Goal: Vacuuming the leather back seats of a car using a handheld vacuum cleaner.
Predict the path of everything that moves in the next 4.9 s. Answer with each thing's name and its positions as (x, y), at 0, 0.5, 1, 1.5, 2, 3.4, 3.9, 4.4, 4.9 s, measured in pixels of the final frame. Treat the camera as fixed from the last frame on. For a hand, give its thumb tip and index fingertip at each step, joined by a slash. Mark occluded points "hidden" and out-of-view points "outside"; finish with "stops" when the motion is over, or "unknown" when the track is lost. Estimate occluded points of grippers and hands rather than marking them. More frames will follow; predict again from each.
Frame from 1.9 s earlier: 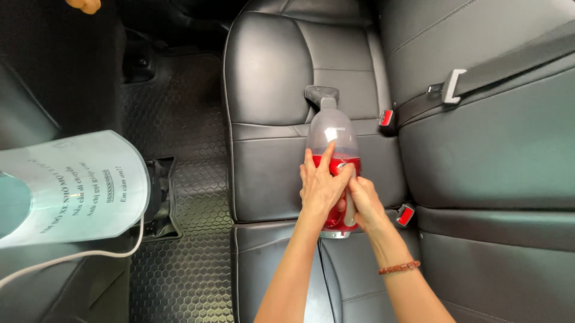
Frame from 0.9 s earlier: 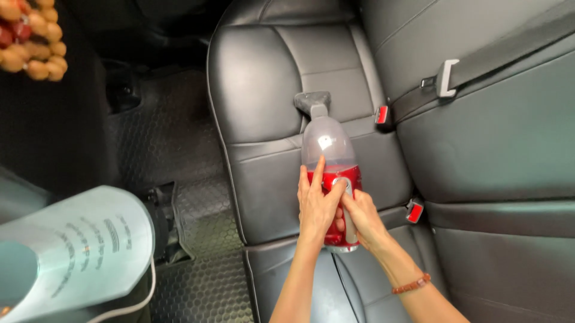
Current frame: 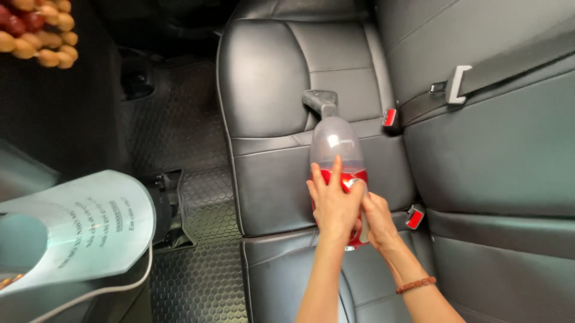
red handheld vacuum cleaner: (340, 170) (350, 165) (347, 167) (344, 164) (342, 181) (346, 179) (378, 179) (377, 182) (345, 161)
left hand: (362, 183)/(337, 156) (388, 186)/(365, 154) (339, 176)/(325, 158) (297, 212)/(299, 170) (298, 211)/(298, 170) (294, 211)/(298, 167) stops
right hand: (357, 190)/(352, 204) (387, 190)/(369, 191) (361, 180)/(356, 192) (361, 179)/(357, 193) (354, 197)/(355, 212) (356, 202)/(356, 216) (387, 202)/(385, 215) (385, 207)/(386, 221) (359, 183)/(357, 196)

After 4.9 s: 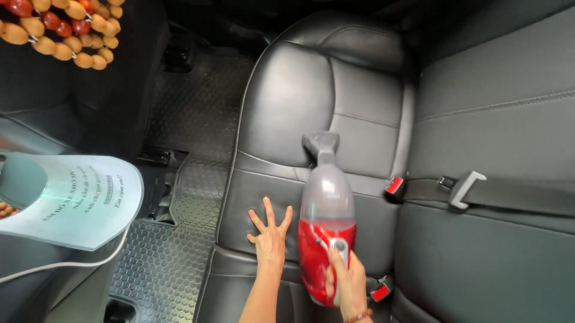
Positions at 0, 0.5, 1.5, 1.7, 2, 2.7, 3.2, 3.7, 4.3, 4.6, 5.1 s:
red handheld vacuum cleaner: (328, 221) (337, 145) (326, 186) (287, 184) (280, 173) (307, 117) (289, 143) (259, 233) (296, 121) (319, 172) (347, 247)
left hand: (268, 240)/(288, 205) (269, 235)/(289, 202) (334, 264)/(326, 247) (302, 269)/(296, 261) (242, 259)/(245, 259) (289, 175)/(278, 153) (255, 177)/(246, 167) (247, 253)/(246, 243) (294, 157)/(284, 139) (325, 213)/(310, 188) (361, 310)/(335, 269)
right hand: (332, 249)/(327, 260) (342, 156)/(340, 168) (332, 203)/(333, 215) (296, 200)/(299, 212) (298, 184)/(300, 197) (312, 120)/(310, 131) (293, 155)/(293, 163) (261, 260)/(257, 259) (304, 126)/(297, 140) (326, 189)/(317, 191) (357, 273)/(348, 272)

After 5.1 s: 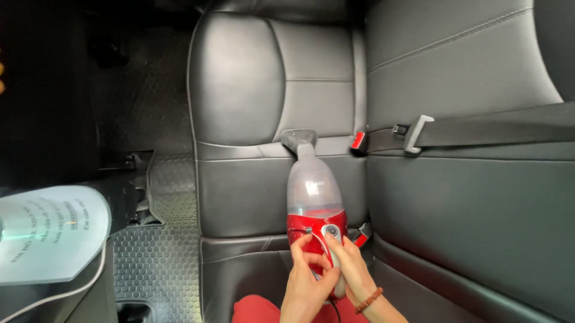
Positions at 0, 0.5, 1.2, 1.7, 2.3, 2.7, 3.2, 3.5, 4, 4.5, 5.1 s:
red handheld vacuum cleaner: (316, 213) (311, 141) (337, 128) (348, 137) (343, 86) (329, 64) (244, 58) (308, 81) (296, 89) (285, 100) (333, 156)
left hand: (336, 266)/(309, 235) (322, 182)/(304, 163) (353, 171)/(339, 146) (357, 181)/(346, 155) (353, 126)/(343, 104) (331, 117)/(320, 96) (240, 95)/(251, 92) (301, 122)/(298, 110) (288, 135)/(285, 138) (288, 146)/(287, 144) (330, 181)/(313, 197)
right hand: (329, 234)/(322, 234) (318, 157)/(310, 161) (345, 137)/(336, 148) (356, 148)/(350, 161) (353, 89)/(346, 105) (339, 67)/(333, 82) (250, 61)/(253, 80) (310, 86)/(308, 101) (297, 94)/(294, 111) (291, 107)/(289, 124) (338, 161)/(327, 171)

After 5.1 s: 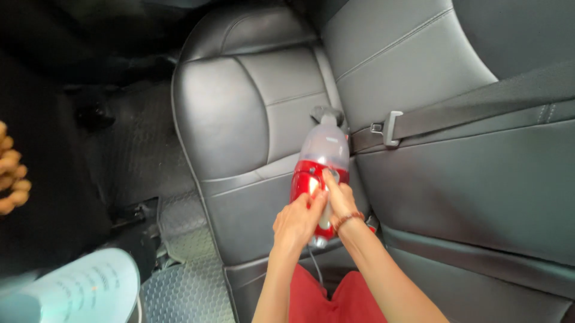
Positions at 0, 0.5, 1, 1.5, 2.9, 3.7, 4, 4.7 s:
red handheld vacuum cleaner: (322, 168) (293, 195) (239, 140) (239, 96) (269, 94) stops
car door with dark inner panel: (144, 16) (144, 16) (144, 16) (144, 16) (144, 16) (144, 16) outside outside
left hand: (324, 193)/(314, 210) (290, 209)/(298, 222) (235, 172)/(243, 167) (246, 133)/(232, 116) (126, 9)/outside outside outside outside
right hand: (327, 171)/(320, 181) (300, 206)/(298, 219) (232, 153)/(242, 161) (232, 99)/(242, 113) (145, 23)/(136, 8) outside outside outside

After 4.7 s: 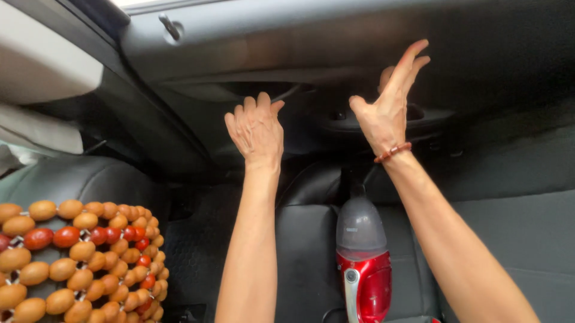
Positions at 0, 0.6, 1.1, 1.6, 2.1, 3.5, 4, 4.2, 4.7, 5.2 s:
red handheld vacuum cleaner: (363, 256) (363, 256) (363, 256) (363, 256) (363, 256) (363, 256) (363, 256) (363, 256) (366, 254) (381, 252)
car door with dark inner panel: (314, 97) (327, 92) (330, 77) (329, 73) (326, 81) (321, 55) (292, 100) stops
left hand: (278, 100)/(267, 111) (287, 100)/(277, 115) (284, 91)/(270, 100) (279, 104)/(267, 61) (288, 124)/(276, 70) (301, 105)/(298, 37) (348, 211)/(338, 164) (362, 246)/(346, 208) (364, 278)/(343, 260) (403, 292)/(411, 296)
right hand: (356, 96)/(430, 45) (412, 79)/(499, 19) (408, 71)/(491, 12) (406, 60)/outside (386, 78)/(465, 14) (379, 79)/(421, 16) (360, 244)/(376, 209) (365, 255)/(378, 228) (379, 282)/(383, 264) (401, 272)/(415, 267)

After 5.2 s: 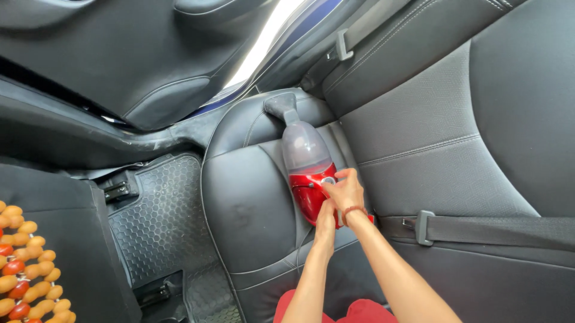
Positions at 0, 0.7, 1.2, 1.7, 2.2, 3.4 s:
red handheld vacuum cleaner: (312, 172) (341, 220) (342, 196) (343, 192) (321, 194) (304, 245)
left hand: (330, 200)/(341, 201) (347, 248)/(352, 259) (349, 217)/(346, 226) (349, 210)/(342, 218) (324, 214)/(320, 221) (310, 279)/(310, 284)
right hand: (324, 183)/(337, 175) (343, 231)/(349, 253) (343, 204)/(352, 223) (342, 197)/(350, 216) (321, 202)/(326, 218) (302, 265)/(306, 267)

